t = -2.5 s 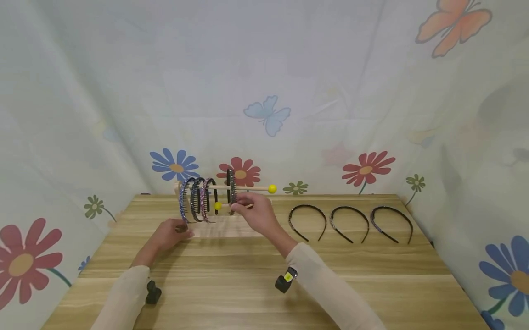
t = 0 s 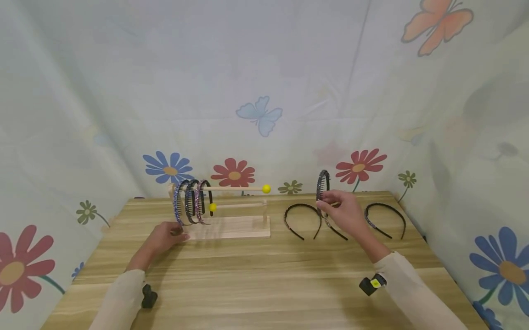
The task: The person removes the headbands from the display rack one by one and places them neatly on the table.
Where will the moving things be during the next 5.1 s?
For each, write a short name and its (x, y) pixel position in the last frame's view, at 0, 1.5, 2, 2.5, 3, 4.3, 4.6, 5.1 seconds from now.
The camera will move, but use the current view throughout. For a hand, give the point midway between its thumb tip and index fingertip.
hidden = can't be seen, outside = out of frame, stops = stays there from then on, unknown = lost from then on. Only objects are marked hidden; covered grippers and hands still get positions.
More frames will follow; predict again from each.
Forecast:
dark beaded headband: (323, 192) (401, 241) (408, 253) (410, 259) stops
right hand: (312, 199) (371, 232) (379, 241) (380, 247) (379, 249) (335, 211) (314, 202) (275, 197)

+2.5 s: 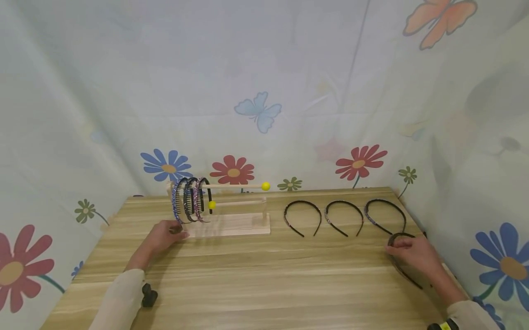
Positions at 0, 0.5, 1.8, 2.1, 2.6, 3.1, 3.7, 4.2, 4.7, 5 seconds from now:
right hand: (380, 244) (380, 246) (335, 208) (314, 200) (274, 194) (232, 198) (200, 205) (193, 208) (194, 208) (200, 203)

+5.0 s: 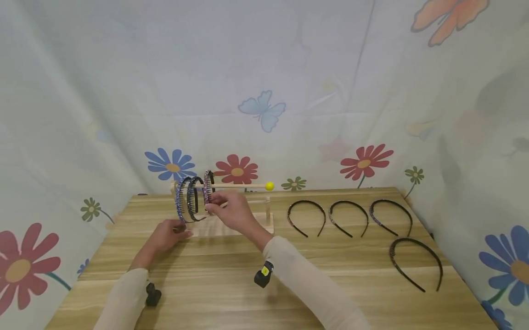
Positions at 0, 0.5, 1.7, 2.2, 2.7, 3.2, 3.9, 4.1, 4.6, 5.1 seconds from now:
pink beaded headband: (209, 191) (219, 187) (239, 178) (255, 173) (274, 173) (293, 180) (322, 199) (330, 209) (349, 230) (361, 245)
right hand: (204, 202) (214, 199) (233, 188) (248, 181) (266, 179) (279, 183) (301, 197) (308, 205) (324, 222) (334, 233)

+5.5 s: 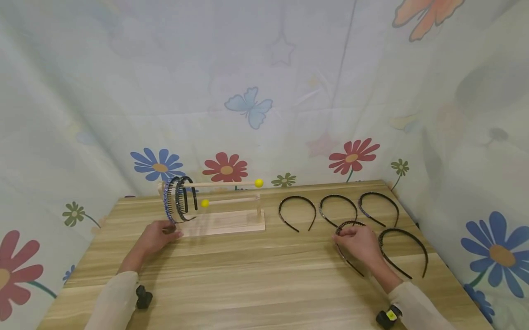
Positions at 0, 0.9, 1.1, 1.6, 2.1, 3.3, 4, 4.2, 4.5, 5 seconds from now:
right hand: (328, 235) (328, 240) (327, 240) (329, 236) (309, 216) (223, 199) (188, 202) (182, 204) (177, 207) (176, 209)

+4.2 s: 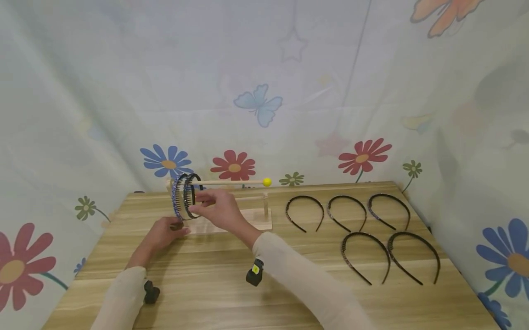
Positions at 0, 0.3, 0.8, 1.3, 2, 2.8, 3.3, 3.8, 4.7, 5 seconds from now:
black beaded toothed headband: (193, 195) (193, 195) (193, 195) (194, 192) (209, 185) (223, 178) (237, 175) (252, 169) (279, 175) (287, 186)
right hand: (190, 202) (185, 205) (183, 206) (189, 203) (205, 195) (218, 190) (230, 184) (245, 176) (266, 180) (270, 186)

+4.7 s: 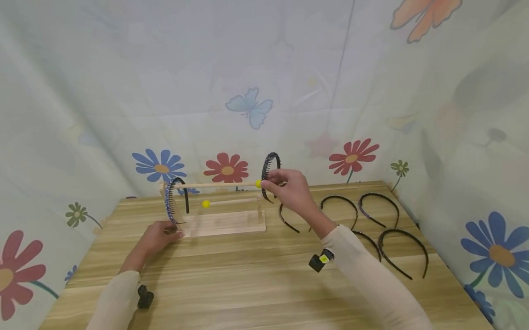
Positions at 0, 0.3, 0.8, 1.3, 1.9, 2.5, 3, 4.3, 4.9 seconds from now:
black beaded toothed headband: (271, 176) (280, 186) (295, 205) (308, 225) (313, 241) (314, 249) (314, 252) (312, 257) (311, 257)
right hand: (259, 181) (263, 187) (276, 199) (286, 217) (289, 232) (289, 237) (287, 239) (286, 247) (267, 225)

